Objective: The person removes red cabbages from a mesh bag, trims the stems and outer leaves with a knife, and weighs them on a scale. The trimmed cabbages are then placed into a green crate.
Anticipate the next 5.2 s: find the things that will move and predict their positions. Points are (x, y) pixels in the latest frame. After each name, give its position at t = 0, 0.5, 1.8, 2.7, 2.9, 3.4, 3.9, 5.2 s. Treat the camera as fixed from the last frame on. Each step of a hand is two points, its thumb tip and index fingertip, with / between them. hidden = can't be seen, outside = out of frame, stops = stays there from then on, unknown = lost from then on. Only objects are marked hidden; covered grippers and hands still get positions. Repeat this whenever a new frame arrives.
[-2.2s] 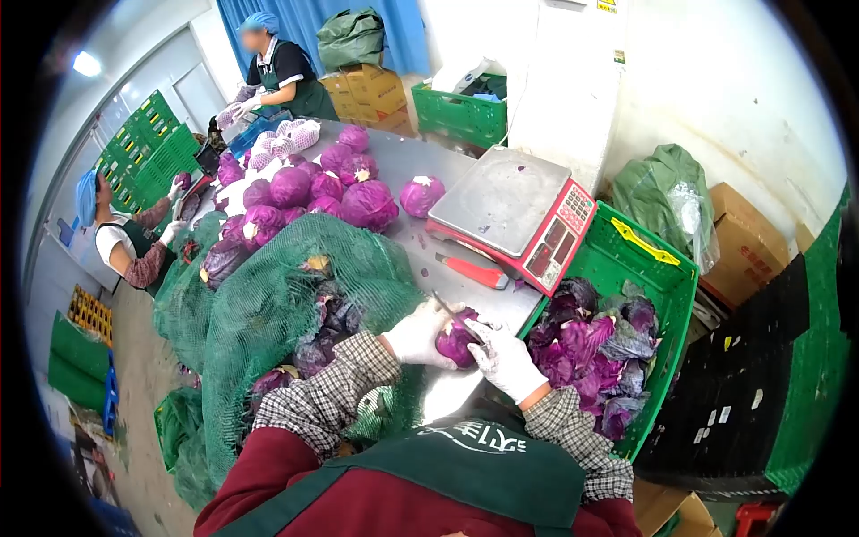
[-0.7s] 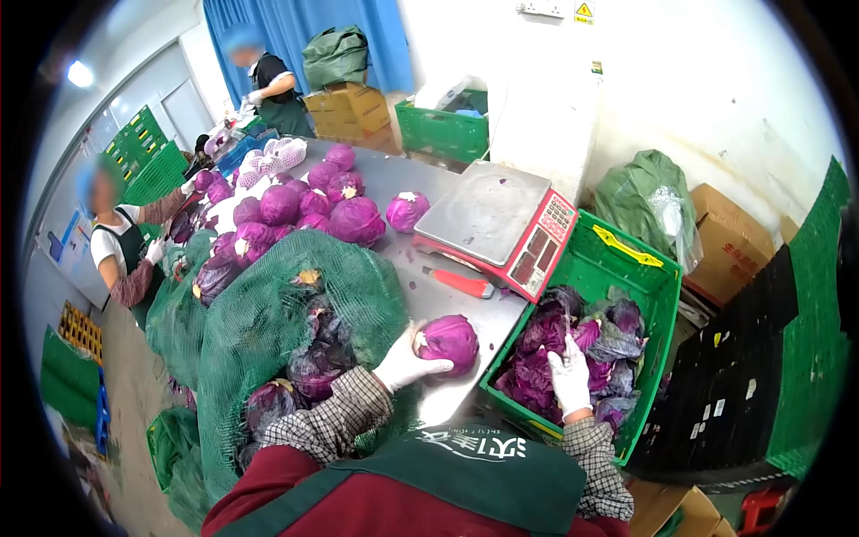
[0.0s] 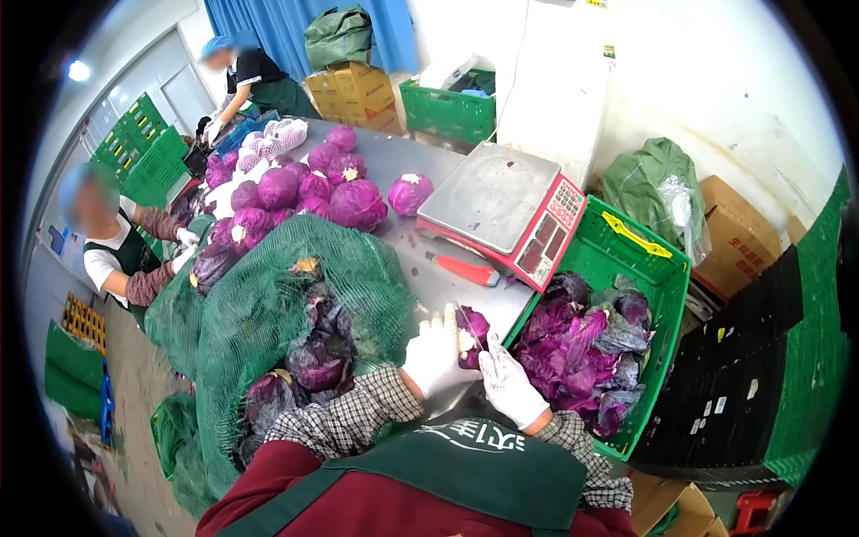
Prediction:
bright purple cabbage: (466, 336) (472, 338) (460, 336) (458, 344) (457, 343) (456, 344) (457, 327) (480, 323)
curved knife with wooden handle: (478, 342) (484, 338) (505, 308) (507, 330) (518, 332) (536, 322) (528, 322) (495, 326)
left hand: (477, 373)/(445, 304) (479, 371)/(454, 303) (465, 373)/(434, 305) (457, 380)/(438, 313) (456, 380)/(437, 314) (452, 378)/(439, 314) (465, 351)/(440, 306) (491, 350)/(461, 296)
right hand: (483, 368)/(487, 344) (489, 376)/(491, 345) (502, 320)/(506, 315) (499, 338)/(505, 322) (511, 342)/(512, 328) (528, 338)/(525, 323) (509, 345)/(511, 328) (491, 338)/(501, 316)

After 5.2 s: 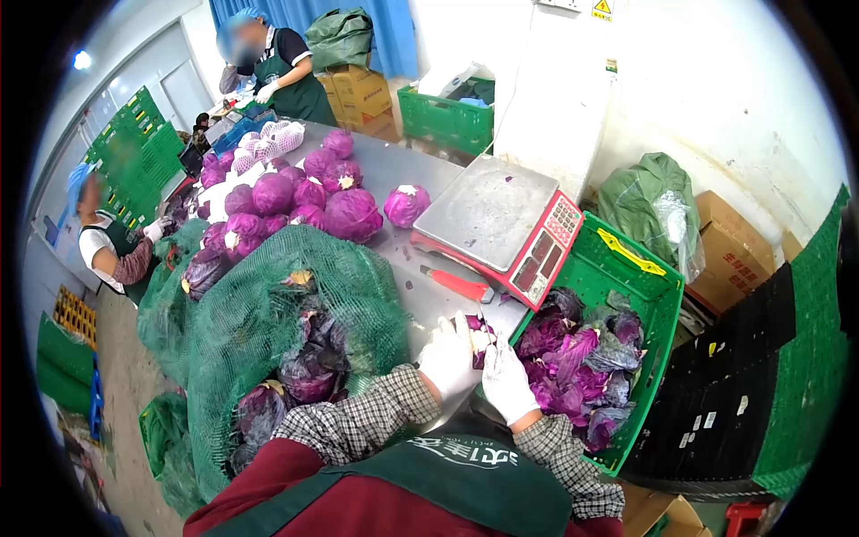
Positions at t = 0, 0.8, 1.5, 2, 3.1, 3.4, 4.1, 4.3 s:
bright purple cabbage: (474, 341) (449, 364) (440, 350) (442, 347) (440, 352) (446, 352) stops
curved knife with wooden handle: (489, 344) (487, 345) (552, 347) (494, 372) (539, 347) (537, 348) (532, 351) (519, 346)
left hand: (485, 369)/(455, 314) (456, 376)/(419, 331) (428, 342)/(437, 329) (430, 322)/(440, 332) (415, 315)/(432, 336) (433, 321)/(442, 346) (425, 313)/(436, 336) (428, 317)/(434, 340)
right hand: (484, 356)/(495, 334) (489, 371)/(491, 356) (535, 367)/(545, 347) (484, 375)/(485, 369) (525, 363)/(527, 357) (454, 371)/(464, 343) (520, 371)/(523, 370) (497, 371)/(511, 348)

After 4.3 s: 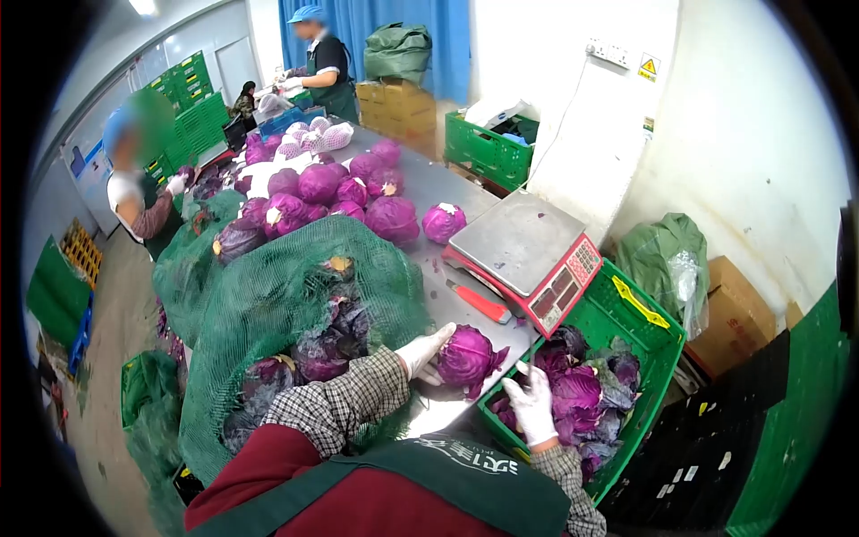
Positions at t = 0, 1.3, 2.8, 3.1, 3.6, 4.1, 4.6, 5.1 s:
bright purple cabbage: (464, 357) (476, 379) (472, 380) (470, 385) (471, 385) (459, 382) (449, 388) (479, 284)
curved knife with wooden handle: (529, 365) (501, 375) (486, 365) (474, 357) (463, 374) (449, 394) (555, 368) (488, 370)
left hand: (451, 323)/(450, 348) (462, 401)/(470, 343) (475, 399)/(457, 365) (473, 408)/(464, 368) (472, 410)/(465, 369) (458, 409)/(457, 368) (445, 396)/(452, 360) (453, 263)/(486, 265)
right hand: (505, 385)/(521, 366) (490, 393)/(497, 374) (491, 377)/(493, 379) (497, 382)/(499, 382) (474, 402)/(481, 374) (466, 405)/(464, 392) (540, 368)/(543, 368) (476, 380)/(475, 374)

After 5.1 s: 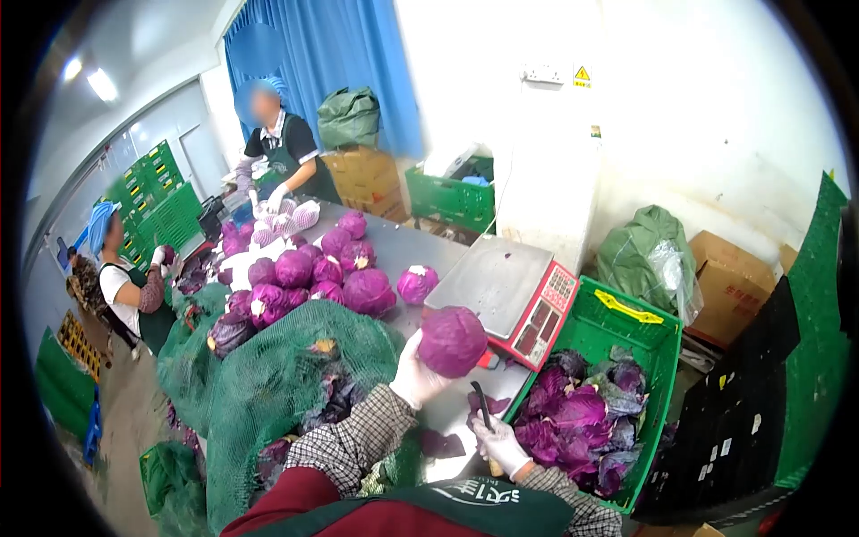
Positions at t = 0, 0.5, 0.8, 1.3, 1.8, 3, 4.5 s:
bright purple cabbage: (451, 341) (485, 278) (480, 279) (480, 279) (448, 267) hidden hidden
curved knife with wooden handle: (485, 415) (448, 441) (472, 438) (517, 429) (470, 399) (472, 394) (472, 390)
left hand: (423, 327)/(456, 321) (488, 297)/(464, 261) (473, 280)/(448, 246) (465, 278)/(439, 240) (455, 287)/(432, 249) (201, 314)/(183, 308) (220, 327)/(216, 340)
right hand: (475, 427)/(474, 420) (447, 461)/(444, 440) (517, 437)/(523, 422) (504, 458)/(500, 449) (465, 431)/(464, 424) (469, 426)/(467, 415) (469, 421)/(474, 422)

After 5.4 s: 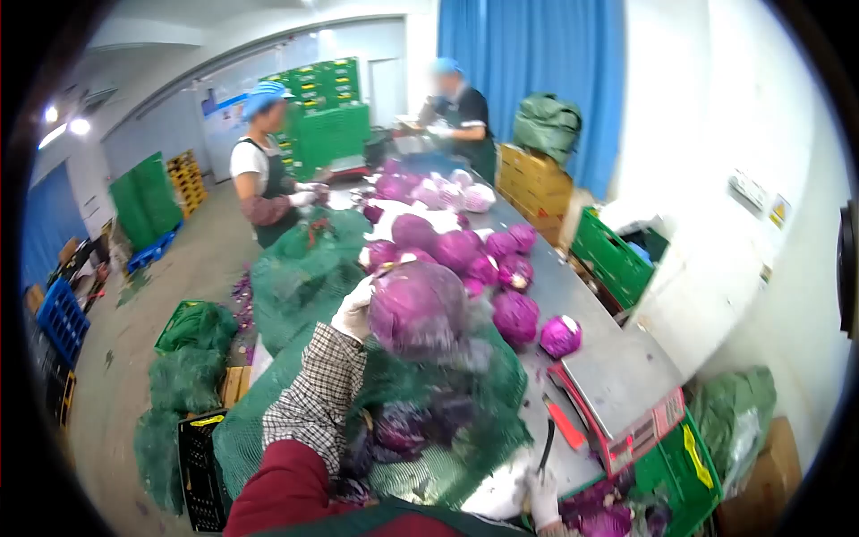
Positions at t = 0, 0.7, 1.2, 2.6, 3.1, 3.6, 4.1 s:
red cabbage with dark outer leaves: (417, 310) (539, 494) (545, 489) (542, 484) (554, 477) (554, 475) (538, 485)
curved knife with wooden handle: (545, 458) (570, 512) (561, 508) (616, 517) (576, 482) (564, 484) (606, 485)
left hand: (374, 295)/(402, 268) (563, 486)/(557, 463) (534, 507)/(546, 457) (524, 510)/(543, 454) (536, 505)/(556, 445) (548, 500)/(553, 446) (519, 508)/(540, 456)
right hand: (525, 479)/(530, 472) (543, 521)/(555, 511) (552, 530)/(555, 521) (600, 530)/(627, 507) (554, 497)/(574, 482) (555, 492)/(577, 472) (585, 499)/(593, 493)

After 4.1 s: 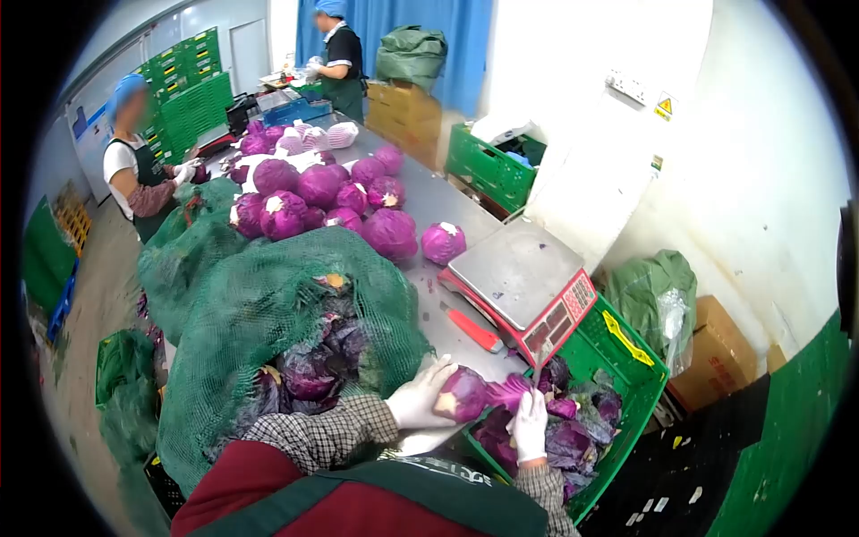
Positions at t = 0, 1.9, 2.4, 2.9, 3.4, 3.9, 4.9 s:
red cabbage with dark outer leaves: (462, 395) hidden (457, 400) (457, 381) (467, 378) (472, 375) (442, 389)
curved knife with wooden handle: (536, 380) hidden (486, 379) (492, 389) (574, 404) stops

